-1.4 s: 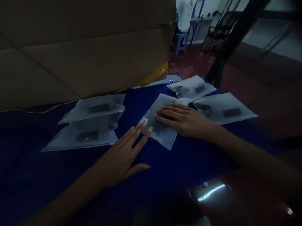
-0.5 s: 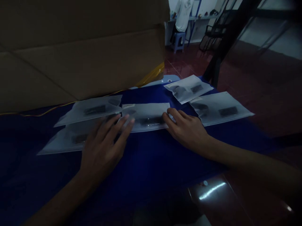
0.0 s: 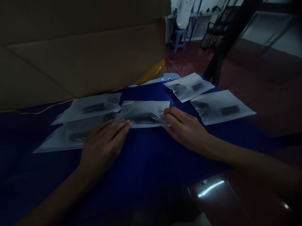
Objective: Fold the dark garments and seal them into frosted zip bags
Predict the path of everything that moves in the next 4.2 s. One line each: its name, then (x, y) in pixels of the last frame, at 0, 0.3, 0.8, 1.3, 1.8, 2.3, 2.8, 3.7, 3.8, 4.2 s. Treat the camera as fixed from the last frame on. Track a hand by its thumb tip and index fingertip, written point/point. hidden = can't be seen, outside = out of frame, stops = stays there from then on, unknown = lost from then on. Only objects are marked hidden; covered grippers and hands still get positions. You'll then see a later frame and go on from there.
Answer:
frosted zip bag with white label: (143, 114) (143, 114) (137, 116) (135, 117) (146, 113) (151, 106) (150, 107) (154, 120) stops
black garment: (143, 116) (143, 117) (141, 118) (140, 121) (147, 116) (150, 110) (149, 110) (153, 121) (153, 122) (159, 135)
left hand: (124, 132)/(133, 124) (132, 135)/(140, 129) (158, 133)/(160, 127) (157, 134)/(159, 137) (142, 128)/(146, 130) (135, 127)/(133, 126) (133, 123)/(139, 120) (150, 141)/(158, 135) (150, 140)/(159, 129) (152, 142)/(155, 123)
right hand: (167, 122)/(162, 122) (163, 125)/(166, 122) (168, 125)/(164, 129) (170, 131)/(162, 134) (179, 122)/(176, 125) (181, 114)/(182, 114) (161, 130)/(157, 124) unknown

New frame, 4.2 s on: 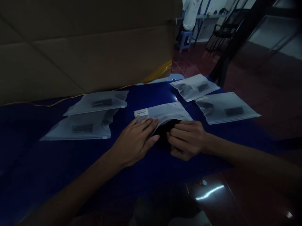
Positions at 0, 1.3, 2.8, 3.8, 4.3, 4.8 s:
frosted zip bag with white label: (161, 114) (157, 97) stops
black garment: (165, 131) (159, 135) (161, 125) (160, 124) (159, 125) (161, 145)
left hand: (158, 136)/(160, 119) (143, 122)/(148, 104) (147, 131)/(141, 131) (131, 120)/(134, 118) (139, 138)/(132, 146) (143, 138)/(153, 152)
right hand: (171, 142)/(169, 142) (166, 128)/(164, 128) (189, 105)/(182, 96) (176, 111)/(173, 107) (181, 123)/(178, 120) (196, 158)/(190, 154)

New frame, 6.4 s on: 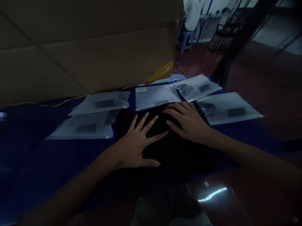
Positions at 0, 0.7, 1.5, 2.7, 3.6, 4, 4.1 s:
black garment: (165, 148) (165, 148) (165, 148) (161, 139) (162, 137) (156, 134) (157, 132)
left hand: (161, 169)/(168, 133) (156, 149)/(161, 125) (151, 157)/(156, 124) (135, 169)/(132, 171) (134, 175)/(120, 169) (122, 112)/(125, 127) unknown
right hand: (168, 123)/(162, 114) (172, 126)/(165, 113) (174, 131)/(166, 114) (189, 152)/(185, 142) (198, 143)/(202, 146) (188, 108)/(189, 110) (188, 105)/(188, 103)

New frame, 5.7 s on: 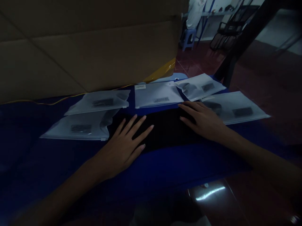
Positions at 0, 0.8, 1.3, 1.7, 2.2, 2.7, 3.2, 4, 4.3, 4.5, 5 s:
black garment: (162, 129) (165, 129) (174, 135) (158, 141) (156, 134) (160, 131) (162, 130) (164, 128) (164, 127) (161, 130) (151, 132)
left hand: (144, 144)/(154, 126) (144, 146)/(155, 129) (160, 169)/(167, 137) (153, 165)/(144, 111) (142, 132)/(155, 117) (154, 158)/(161, 130) (151, 161)/(161, 134) (156, 164)/(163, 134) (158, 166)/(164, 134) (158, 161)/(161, 127) (157, 155)/(159, 122)
right hand: (181, 118)/(177, 105) (190, 116)/(183, 107) (188, 120)/(177, 106) (186, 137)/(168, 108) (171, 150)/(156, 135) (175, 140)/(161, 128) (179, 129)/(165, 122) (176, 122)/(176, 104) (176, 125)/(173, 108) (175, 138)/(169, 120) (175, 164)/(153, 158)

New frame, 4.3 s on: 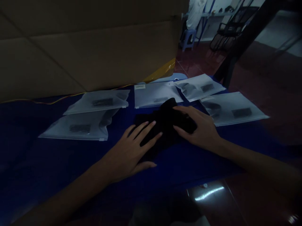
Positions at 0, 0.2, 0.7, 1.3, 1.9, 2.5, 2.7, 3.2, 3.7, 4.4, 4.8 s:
frosted zip bag with white label: (157, 94) (157, 94) (157, 94) (157, 94) (157, 94) (152, 109) (152, 110) (156, 110) (154, 110) (158, 119) (154, 119)
black garment: (163, 127) (161, 130) (150, 133) (159, 132) (160, 144) (162, 143) (162, 141) (159, 142) (160, 145) (165, 138) (161, 138)
left hand: (157, 166)/(163, 134) (158, 162)/(160, 127) (156, 155)/(158, 122) (150, 142)/(150, 115) (148, 132)/(143, 109) (142, 128)/(143, 125) (137, 128)/(144, 124) (143, 133)/(148, 127) (147, 138)/(155, 133) (148, 142)/(157, 140) (148, 140)/(153, 138)
right hand: (176, 126)/(173, 109) (174, 139)/(169, 121) (175, 164)/(152, 158) (168, 149)/(164, 126) (177, 151)/(162, 145) (174, 143)/(163, 143) (173, 140)/(162, 141) (169, 146)/(166, 148) (177, 137)/(159, 134) (180, 128)/(165, 121) (175, 135)/(156, 135)

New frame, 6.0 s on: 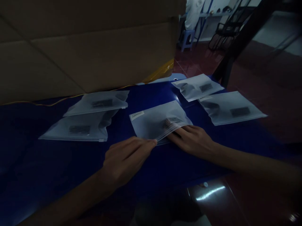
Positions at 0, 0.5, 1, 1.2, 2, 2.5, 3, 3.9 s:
frosted zip bag with white label: (159, 122) (155, 116) (155, 117) (158, 118) (165, 124) (157, 116) (158, 126) (153, 129)
black garment: (159, 127) (156, 119) (155, 121) (157, 120) (163, 129) (156, 119) (158, 130) (155, 129)
left hand: (150, 143)/(156, 142) (145, 136)/(151, 133) (137, 133)/(151, 124) (149, 142)/(159, 135) (155, 153)/(165, 146) (141, 140)/(150, 131) (144, 136)/(157, 123) (139, 136)/(156, 127)
right hand: (175, 132)/(163, 130) (167, 135)/(163, 128) (170, 132)/(166, 126) (166, 148)/(163, 146) (168, 161)/(166, 157) (178, 123)/(176, 126) (168, 152)/(168, 150) (179, 147)/(179, 147)

